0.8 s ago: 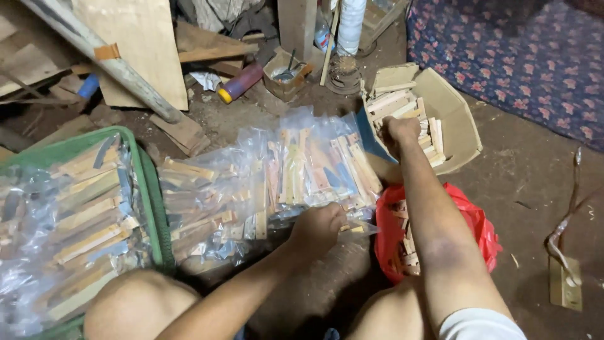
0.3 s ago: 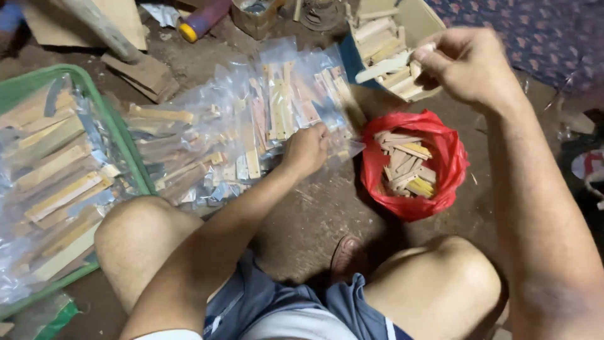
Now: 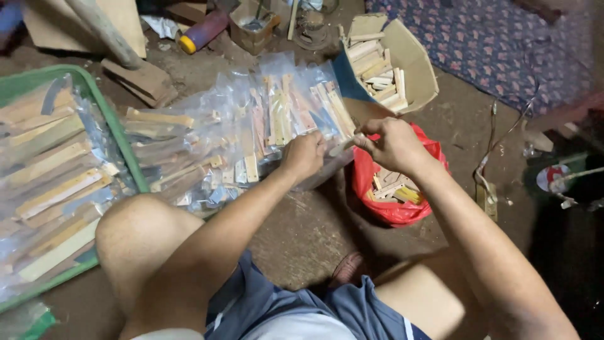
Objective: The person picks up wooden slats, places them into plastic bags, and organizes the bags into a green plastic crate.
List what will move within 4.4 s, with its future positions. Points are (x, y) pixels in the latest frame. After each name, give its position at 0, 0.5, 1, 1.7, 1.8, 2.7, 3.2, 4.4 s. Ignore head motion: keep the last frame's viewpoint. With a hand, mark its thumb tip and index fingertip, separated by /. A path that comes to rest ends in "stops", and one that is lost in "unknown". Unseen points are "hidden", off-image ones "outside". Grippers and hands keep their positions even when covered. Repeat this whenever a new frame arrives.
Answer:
clear plastic bag of wooden slats: (285, 127) (284, 125) (290, 118) (281, 122) (280, 120) (279, 127) (282, 124) (70, 126)
short pale wooden slat: hidden hidden hidden (379, 70) (400, 74) (329, 142) hidden hidden
left hand: (323, 149)/(321, 152) (322, 150)/(318, 152) (326, 147)/(322, 150) (316, 144)/(316, 146) (311, 147)/(313, 149) (316, 152)/(313, 153) (312, 142)/(311, 142) (68, 134)/(39, 119)
right hand: (355, 143)/(361, 137) (354, 123)/(353, 126) (354, 76)/(361, 84) (392, 62)/(392, 70) (404, 57)/(402, 65) (326, 154)/(331, 137) (333, 151)/(335, 150) (151, 167)/(154, 149)

